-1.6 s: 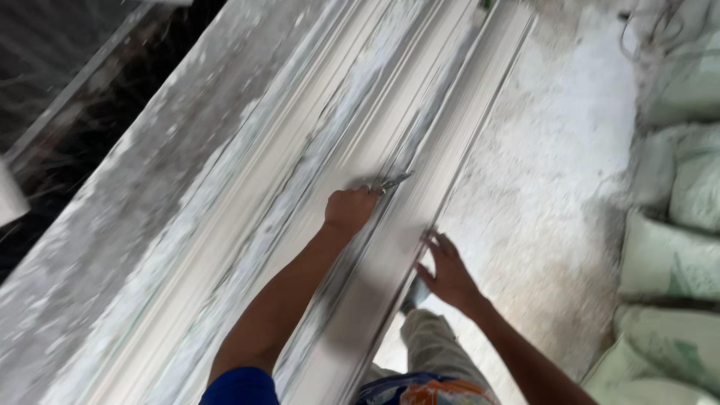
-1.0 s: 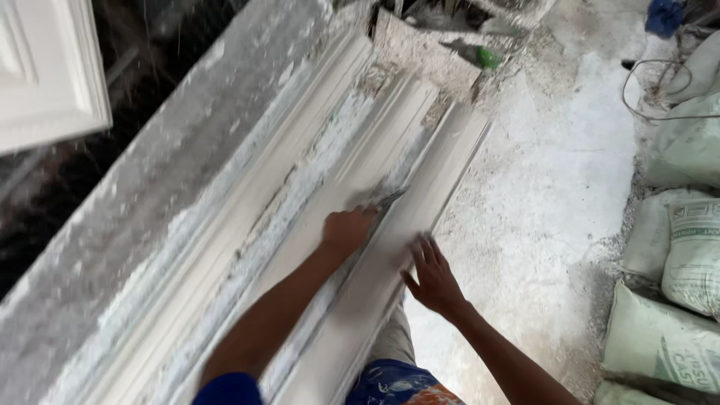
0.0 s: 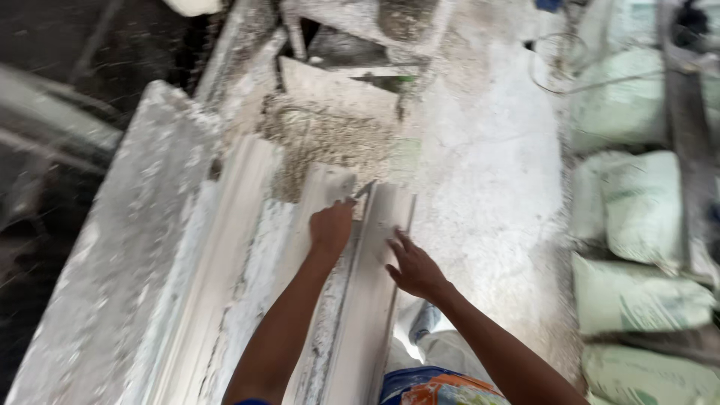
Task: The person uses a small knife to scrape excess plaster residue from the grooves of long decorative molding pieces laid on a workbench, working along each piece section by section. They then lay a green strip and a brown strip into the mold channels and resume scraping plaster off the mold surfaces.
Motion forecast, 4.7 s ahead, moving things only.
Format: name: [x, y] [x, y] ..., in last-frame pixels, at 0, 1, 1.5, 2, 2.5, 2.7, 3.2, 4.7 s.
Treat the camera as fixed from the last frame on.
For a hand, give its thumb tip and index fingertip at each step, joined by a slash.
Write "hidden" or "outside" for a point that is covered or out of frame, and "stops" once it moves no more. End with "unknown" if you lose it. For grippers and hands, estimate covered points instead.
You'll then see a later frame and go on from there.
small metal scraping knife: [359, 195] [442, 235] [424, 198] [416, 182] [418, 183] [414, 179] [395, 174] [374, 182]
left hand: [348, 211]/[347, 206] [382, 222]/[362, 203] [372, 226]/[358, 214] [370, 226]/[355, 215] [361, 230]/[343, 219] [359, 230]/[341, 220] [358, 237]/[338, 225] [338, 239]/[304, 243]
right hand: [388, 269]/[391, 242] [452, 253]/[444, 242] [436, 198]/[427, 194] [425, 186]/[412, 180] [416, 189]/[406, 186] [414, 186]/[407, 181] [411, 176]/[404, 170] [369, 186]/[361, 182]

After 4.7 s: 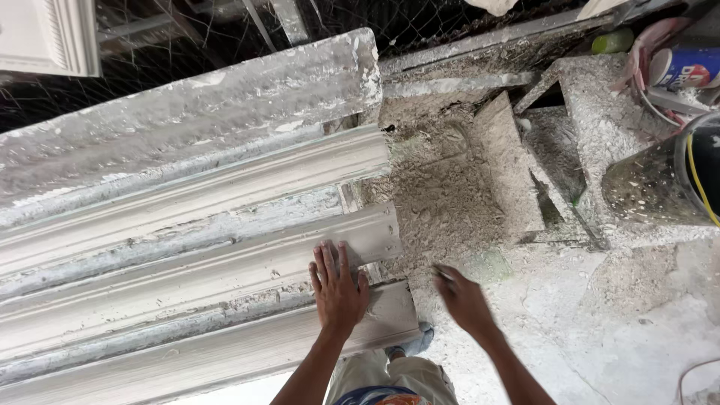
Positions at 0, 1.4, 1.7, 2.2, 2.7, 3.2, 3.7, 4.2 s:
small metal scraping knife: [443, 276] [427, 234] [422, 244] [421, 252] [413, 186] [451, 209] [405, 168] [423, 143]
left hand: [361, 273]/[338, 243] [369, 272]/[348, 243] [372, 273]/[350, 245] [361, 235]/[341, 211] [338, 174]/[324, 153] stops
right hand: [435, 274]/[436, 261] [439, 248]/[441, 244] [428, 260]/[432, 256] [431, 268]/[436, 267] [434, 204]/[433, 191] [437, 212]/[438, 196] [421, 176]/[420, 166] [424, 162]/[425, 157]

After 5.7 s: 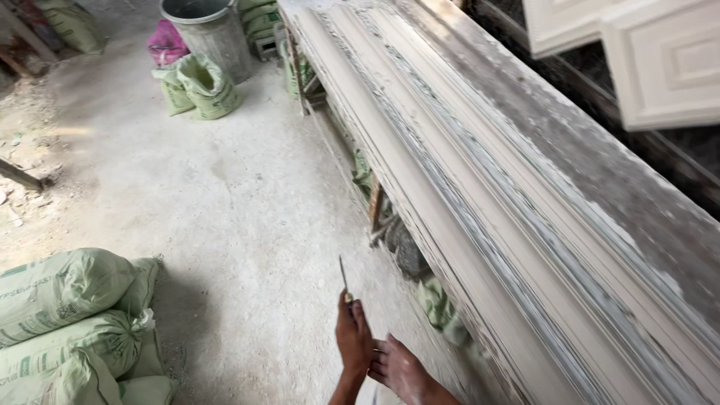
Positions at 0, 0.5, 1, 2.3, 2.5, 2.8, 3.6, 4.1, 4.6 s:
small metal scraping knife: [347, 289] [306, 249] [281, 163] [300, 54] [301, 52] [300, 51] [303, 50] [309, 48] [296, 50]
left hand: [358, 304]/[345, 290] [310, 256]/[303, 255] [281, 172]/[280, 171] [292, 56]/[298, 55] [292, 53]/[298, 53] [293, 50]/[296, 53] [294, 52]/[299, 52] [303, 49]/[306, 52] [291, 52]/[292, 53]
right hand: [390, 332]/[362, 341] [372, 237]/[370, 230] [330, 173]/[333, 170] [306, 46]/[319, 37] [305, 45]/[319, 36] [304, 47]/[320, 39] [307, 50]/[323, 42] [308, 49]/[323, 42] [305, 45]/[311, 50]

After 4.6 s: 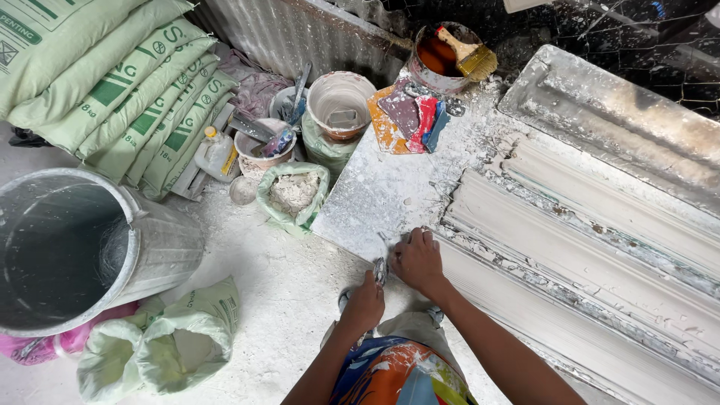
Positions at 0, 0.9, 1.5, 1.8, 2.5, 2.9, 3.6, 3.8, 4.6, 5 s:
small metal scraping knife: [379, 272] [400, 266] [405, 261] [406, 262] [411, 258] [412, 259] [408, 258] [409, 262] [409, 261] [411, 250]
left hand: [381, 286]/[376, 280] [394, 286]/[394, 270] [401, 280]/[399, 275] [396, 285]/[396, 274] [404, 272]/[403, 268] [405, 274]/[404, 271] [398, 280]/[396, 268] [396, 287]/[400, 271] [395, 277]/[397, 268] [401, 262]/[403, 255]
right hand: [392, 257]/[399, 251] [435, 245]/[441, 251] [439, 259]/[438, 249] [430, 253]/[439, 251] [430, 248]/[431, 248] [427, 249]/[430, 249] [428, 251]/[434, 252] [429, 258]/[434, 262] [432, 268]/[435, 274] [433, 267]/[436, 276]

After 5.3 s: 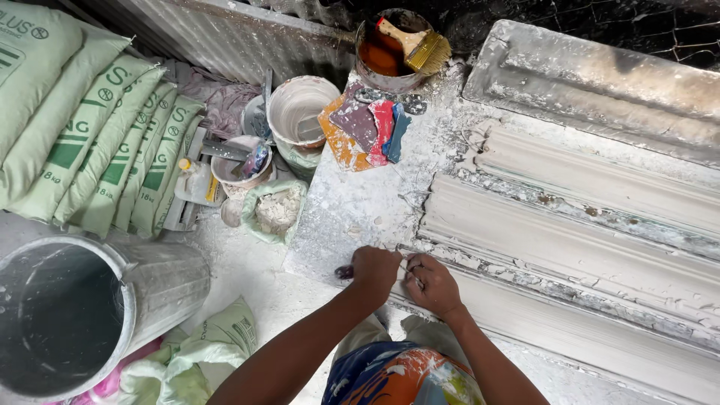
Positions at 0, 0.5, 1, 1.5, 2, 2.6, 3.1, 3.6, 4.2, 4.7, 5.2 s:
small metal scraping knife: [358, 270] [387, 223] [409, 233] [421, 226] [418, 227] [421, 223] [429, 206] [429, 203] [464, 211] [496, 219] [503, 218]
left hand: [386, 270]/[389, 264] [384, 243]/[376, 237] [405, 250]/[401, 241] [421, 238]/[419, 237] [415, 245]/[414, 242] [414, 240]/[413, 238] [426, 220]/[425, 219] [423, 224]/[422, 222] [418, 201]/[416, 195] [491, 226]/[476, 217] [471, 228]/[469, 214]
right hand: [409, 276]/[412, 280] [465, 258]/[462, 239] [408, 214]/[415, 210] [441, 204]/[435, 210] [459, 209]/[464, 208] [460, 214]/[466, 213] [462, 213]/[466, 212] [458, 215]/[462, 216] [458, 218]/[461, 217] [519, 251]/[511, 221] [518, 228]/[501, 208]

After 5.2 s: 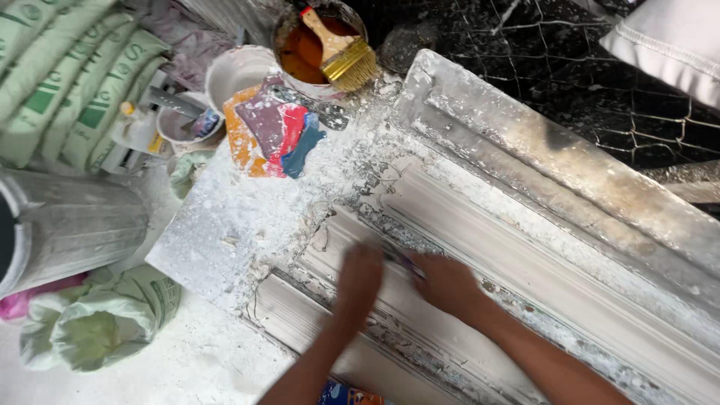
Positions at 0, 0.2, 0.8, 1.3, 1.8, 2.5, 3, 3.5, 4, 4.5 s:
small metal scraping knife: [402, 261] [386, 241] [391, 240] [401, 247] [397, 257] outside outside outside outside outside
left hand: [371, 260]/[374, 244] [357, 253]/[360, 239] [373, 237]/[372, 232] [413, 278]/[417, 268] [366, 242]/[386, 241] [629, 399]/[616, 393] outside outside outside outside
right hand: [412, 276]/[404, 249] [403, 258]/[396, 238] [398, 257]/[397, 236] [395, 310]/[412, 277] outside outside outside outside outside outside

